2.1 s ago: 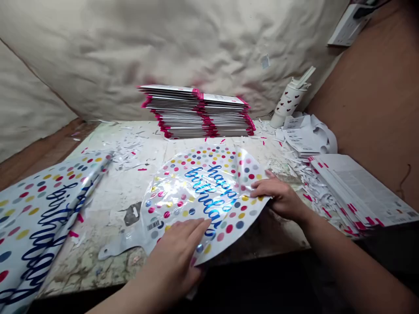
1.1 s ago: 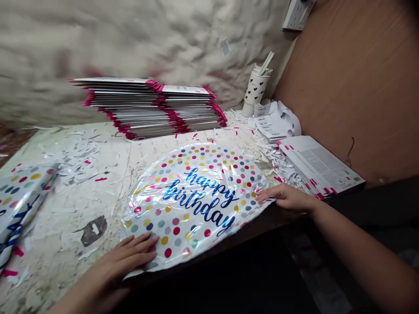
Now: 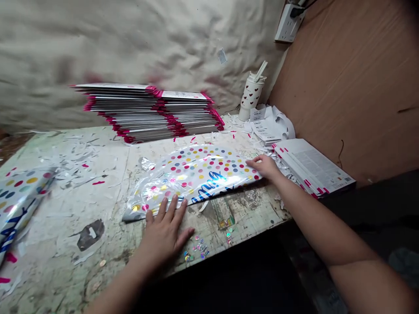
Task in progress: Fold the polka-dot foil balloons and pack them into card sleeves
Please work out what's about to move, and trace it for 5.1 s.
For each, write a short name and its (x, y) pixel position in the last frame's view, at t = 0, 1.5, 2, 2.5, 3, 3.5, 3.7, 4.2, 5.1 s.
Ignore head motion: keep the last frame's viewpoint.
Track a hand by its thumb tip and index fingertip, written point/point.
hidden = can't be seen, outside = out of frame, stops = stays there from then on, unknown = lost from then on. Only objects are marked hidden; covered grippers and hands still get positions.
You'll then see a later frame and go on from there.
polka-dot foil birthday balloon: (193, 179) (167, 181) (162, 175) (185, 227) (174, 209) (177, 209) (178, 209) (177, 209) (204, 215)
left hand: (191, 227)/(186, 201) (206, 228)/(207, 219) (132, 222)/(133, 210) (159, 212)/(176, 194) (209, 207)/(215, 192) (181, 242)/(185, 215) (198, 249)/(196, 218) (195, 249)/(194, 216) (185, 238)/(194, 225)
right hand: (247, 160)/(254, 161) (169, 225)/(139, 212) (166, 196)/(163, 197) (207, 231)/(203, 234) (224, 213)/(228, 221) (213, 189)/(218, 198) (211, 187)/(215, 182) (217, 207)/(212, 208) (220, 220)/(215, 222)

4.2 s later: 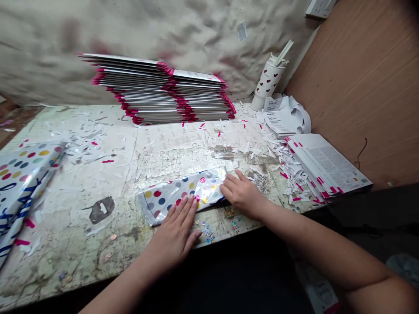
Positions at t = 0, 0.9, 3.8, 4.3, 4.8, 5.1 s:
polka-dot foil birthday balloon: (185, 194) (211, 201) (223, 167) (219, 168) stops
white and pink card sleeve: (329, 162) (329, 162) (218, 234) (213, 246) (216, 246) (218, 246)
left hand: (201, 233)/(201, 202) (192, 222)/(201, 211) (216, 235)/(217, 236) (227, 200)/(215, 198) (227, 211)/(212, 201) (228, 215)/(212, 212)
right hand: (226, 196)/(220, 196) (227, 208)/(222, 209) (230, 168)/(225, 163) (228, 169)/(223, 166) (224, 170)/(220, 168) (224, 167)/(220, 166)

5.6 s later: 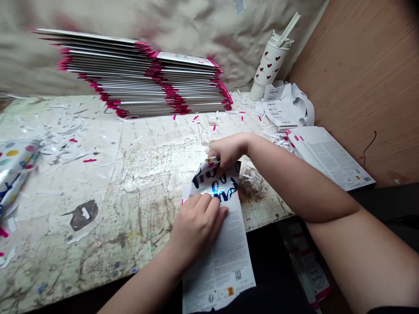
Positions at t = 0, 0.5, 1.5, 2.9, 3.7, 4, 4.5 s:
polka-dot foil birthday balloon: (215, 181) (212, 186) (193, 174) hidden hidden hidden hidden
white and pink card sleeve: (219, 249) (221, 253) (193, 185) (224, 226) (220, 217) (226, 209) (198, 207)
right hand: (218, 179)/(214, 175) (206, 184)/(209, 179) (226, 191)/(226, 162) (211, 208)/(211, 210) (210, 212)/(210, 214) (246, 164)/(239, 163) (221, 215)/(207, 212)

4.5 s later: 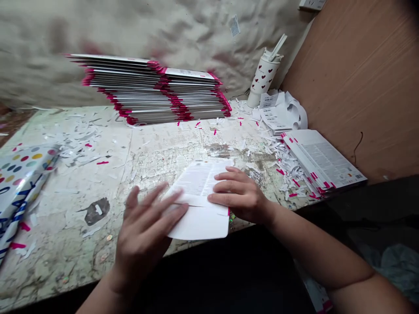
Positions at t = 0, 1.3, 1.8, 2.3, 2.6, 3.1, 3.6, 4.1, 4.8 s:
white and pink card sleeve: (202, 197) (207, 195) (202, 187) (202, 181) (183, 179) (205, 143) (117, 55) (114, 59) (114, 59)
left hand: (178, 218)/(180, 202) (197, 261)/(202, 239) (195, 207)/(196, 208) (195, 211)/(197, 212) (170, 209)/(153, 192) (158, 146)/(166, 121) (127, 65)/(124, 51) (38, 244)/(1, 231) (15, 201)/outside
right hand: (222, 204)/(209, 202) (227, 240)/(212, 229) (216, 223)/(202, 214) (200, 210)/(202, 213) (241, 193)/(247, 189) (257, 153)/(257, 134) (259, 170)/(258, 164) (221, 201)/(220, 193) (223, 202)/(224, 193)

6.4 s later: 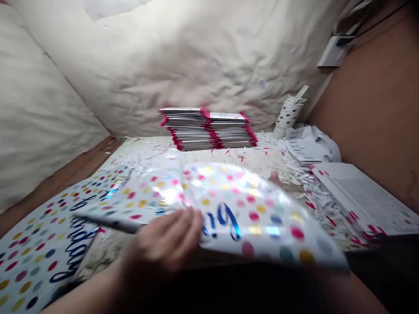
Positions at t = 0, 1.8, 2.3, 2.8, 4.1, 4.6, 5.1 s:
bunch of polka-dot foil birthday balloons: (216, 214) (219, 268) (220, 237) (231, 211) (228, 202) (231, 192) (239, 208)
left hand: (179, 254)/(198, 234) (140, 287)/(156, 270) unknown

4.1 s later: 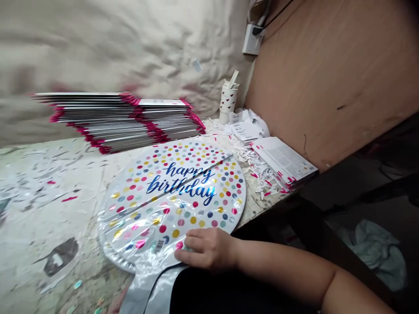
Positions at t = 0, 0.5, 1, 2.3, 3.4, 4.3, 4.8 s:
bunch of polka-dot foil birthday balloons: (174, 201) (176, 189) (181, 209) (183, 201) (186, 201) (181, 195) (181, 204)
right hand: (187, 266)/(178, 255) (229, 205)/(220, 201) (231, 240)/(217, 237) (228, 242)/(226, 246) (214, 218)/(217, 222) (230, 202)/(226, 201) (248, 193)/(236, 183)

